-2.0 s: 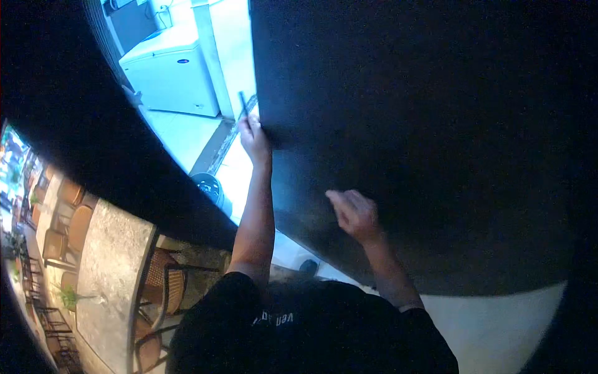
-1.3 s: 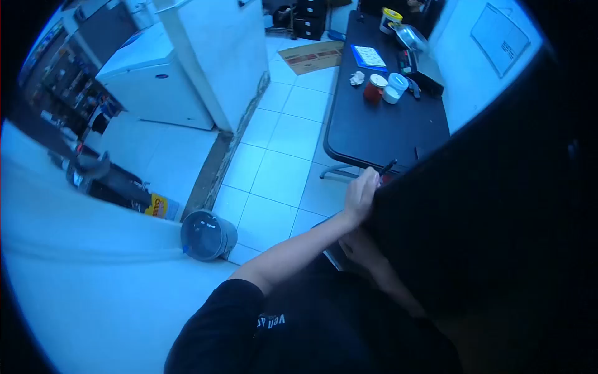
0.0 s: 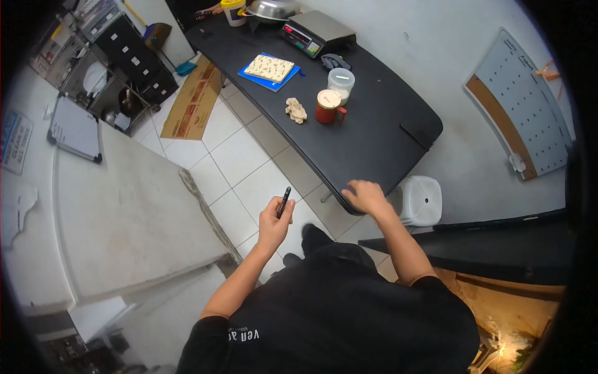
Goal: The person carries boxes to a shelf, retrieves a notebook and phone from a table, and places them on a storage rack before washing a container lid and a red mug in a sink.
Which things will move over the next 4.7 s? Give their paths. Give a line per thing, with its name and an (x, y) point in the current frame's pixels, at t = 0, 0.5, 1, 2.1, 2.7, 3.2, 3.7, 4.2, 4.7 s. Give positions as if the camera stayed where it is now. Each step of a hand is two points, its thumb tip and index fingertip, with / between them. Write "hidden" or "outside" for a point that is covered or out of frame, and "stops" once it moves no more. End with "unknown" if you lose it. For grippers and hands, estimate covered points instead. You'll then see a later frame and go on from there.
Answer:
black pen: (283, 202) (224, 66) (257, 38) hidden hidden hidden hidden hidden hidden
stack of floral and blue notebooks: (269, 70) (269, 70) (269, 70) (265, 73) (257, 59) (263, 78) (262, 80) (258, 83) (246, 75)
black smartphone: (416, 134) (416, 134) (416, 134) (416, 134) (407, 128) (403, 134) (315, 134) (251, 82) (233, 71)
left hand: (292, 198)/(290, 206) (232, 63)/(232, 59) (252, 39)/(257, 31) (259, 34)/(260, 40) (293, 20)/(302, 28) (286, 30)/(292, 39) (263, 37)/(263, 43) (248, 40)/(248, 44) (239, 34)/(243, 40)
right hand: (344, 190)/(351, 185) (273, 79)/(277, 79) (280, 68)/(283, 75) (260, 27)/(270, 30) (394, 79)/(401, 73) (398, 90)/(411, 88) (310, 44)/(318, 54) (241, 42)/(256, 42) (272, 59)/(280, 55)

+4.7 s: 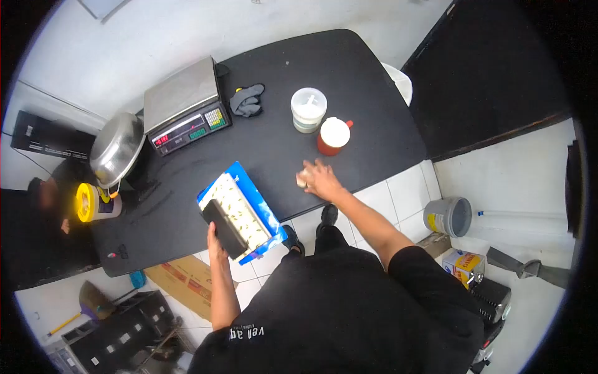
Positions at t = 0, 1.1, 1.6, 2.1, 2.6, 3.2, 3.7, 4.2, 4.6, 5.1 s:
stack of floral and blue notebooks: (239, 213) (463, 116) (528, 248) (520, 326) (501, 372) hidden hidden hidden hidden hidden
black smartphone: (224, 229) (353, 108) (500, 201) (510, 298) (498, 353) (489, 367) outside outside outside outside
clear plastic container of white powder: (307, 109) (427, 122) (483, 265) (476, 334) (464, 373) outside outside outside outside outside
left hand: (213, 219)/(222, 213) (442, 88)/(433, 89) (535, 228)/(529, 234) (526, 319)/(520, 322) unknown
right hand: (308, 184)/(304, 169) (474, 132)/(486, 116) (510, 277)/(518, 275) (502, 339)/(502, 345) unknown

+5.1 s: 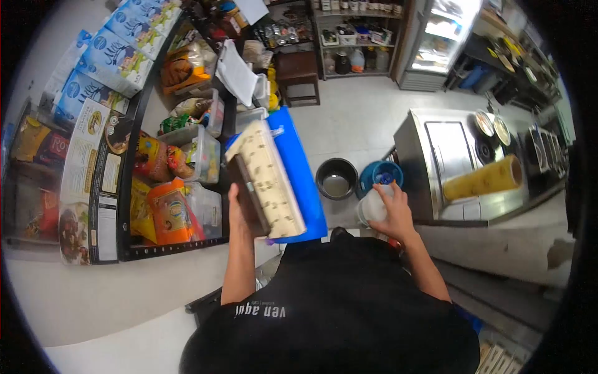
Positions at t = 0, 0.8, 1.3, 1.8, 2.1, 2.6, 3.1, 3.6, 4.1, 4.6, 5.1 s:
stack of floral and blue notebooks: (276, 178) (280, 74) (265, 63) (277, 64) (289, 53) (300, 16) (284, 1) outside outside outside outside
black smartphone: (250, 194) (264, 79) (252, 68) (263, 66) (274, 53) (289, 18) (275, 2) outside outside outside outside
clear plastic container of white powder: (376, 206) (330, 111) (313, 91) (327, 87) (334, 78) (354, 44) (314, 14) outside outside outside outside
left hand: (233, 181)/(255, 174) (259, 70)/(271, 70) (246, 60)/(256, 58) (260, 57)/(269, 58) (272, 45)/(280, 46) (285, 11)/(293, 12) outside outside outside outside outside
right hand: (374, 221)/(377, 184) (322, 105)/(327, 87) (301, 82)/(306, 67) (318, 78)/(324, 64) (328, 68)/(333, 56) (346, 34)/(347, 23) (309, 5)/outside outside outside outside outside

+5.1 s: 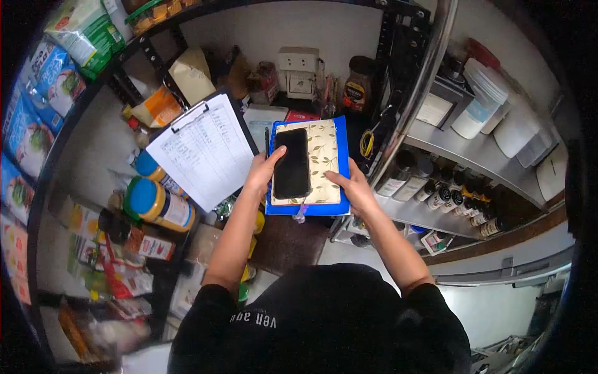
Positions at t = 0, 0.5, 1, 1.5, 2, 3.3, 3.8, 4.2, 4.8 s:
black pen: (267, 142) (252, 108) (240, 103) (239, 104) (237, 109) (274, 98) hidden hidden hidden
stack of floral and blue notebooks: (309, 165) (283, 130) (271, 124) (276, 128) (273, 132) (263, 134) stops
black smartphone: (292, 164) (269, 130) (258, 121) (261, 123) (257, 125) (260, 121) stops
small red spiral notebook: (301, 117) (301, 117) (301, 117) (317, 122) (313, 135) (326, 135) stops
left hand: (282, 144)/(284, 149) (251, 112)/(247, 116) (244, 104)/(240, 103) (242, 109)/(241, 110) (240, 112)/(239, 114) (273, 100)/(275, 91) (265, 130)/(249, 113) (254, 154)/(242, 139) (306, 351)/(289, 351)
right hand: (330, 168)/(332, 155) (286, 127)/(292, 118) (280, 117)/(279, 115) (295, 134)/(299, 119) (299, 145)/(305, 130) (269, 109)/(276, 101) (308, 77)/(316, 70) (247, 141)/(247, 123) (281, 364)/(275, 369)

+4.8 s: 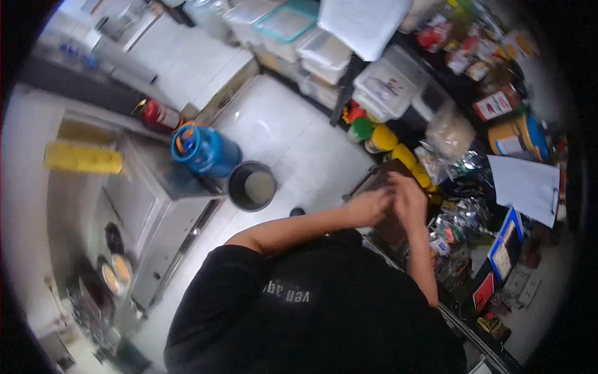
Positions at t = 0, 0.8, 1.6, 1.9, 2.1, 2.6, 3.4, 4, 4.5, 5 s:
left hand: (382, 217)/(390, 198) (228, 108)/(229, 98) outside/(128, 0) outside outside outside unknown
right hand: (401, 190)/(397, 179) (266, 70)/(262, 69) outside outside outside outside outside outside (85, 2)/(86, 2) (77, 19)/(77, 19)

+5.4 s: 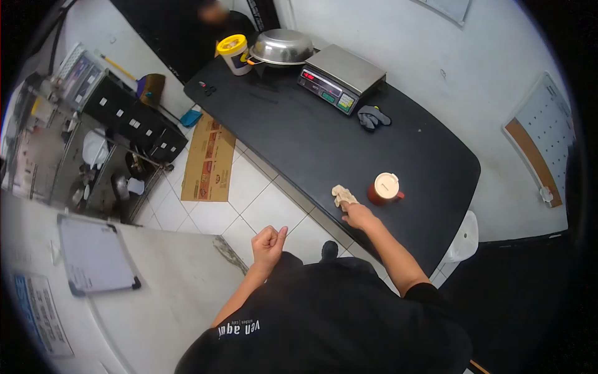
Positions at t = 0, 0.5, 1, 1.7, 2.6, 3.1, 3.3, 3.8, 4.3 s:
red mug: (383, 192) (383, 192) (383, 192) (358, 187) (204, 153) (140, 154) (116, 158) (96, 197) (78, 214)
cream round mug lid: (387, 185) (387, 185) (387, 185) (358, 182) (182, 174) (142, 172) (122, 173) (106, 200) (86, 220)
crumpled beige cloth: (344, 197) (317, 168) (308, 140) (307, 131) (307, 131) hidden hidden hidden hidden
grey and yellow work glove: (374, 118) (374, 118) (345, 131) (338, 141) (338, 141) hidden hidden hidden hidden
left hand: (284, 226)/(272, 241) (309, 144)/(314, 131) (307, 118)/(315, 113) (369, 159)/(386, 136) (144, 144)/(148, 145) (106, 151)/(113, 151) (88, 153)/(93, 154) (74, 190)/(76, 190) (62, 214)/(62, 215)
right hand: (343, 217)/(341, 204) (339, 126)/(339, 117) (345, 113)/(343, 109) (380, 154)/(379, 172) (168, 127)/(178, 137) (111, 142)/(117, 138) (89, 146)/(94, 141) (70, 182)/(73, 179) (60, 205)/(57, 208)

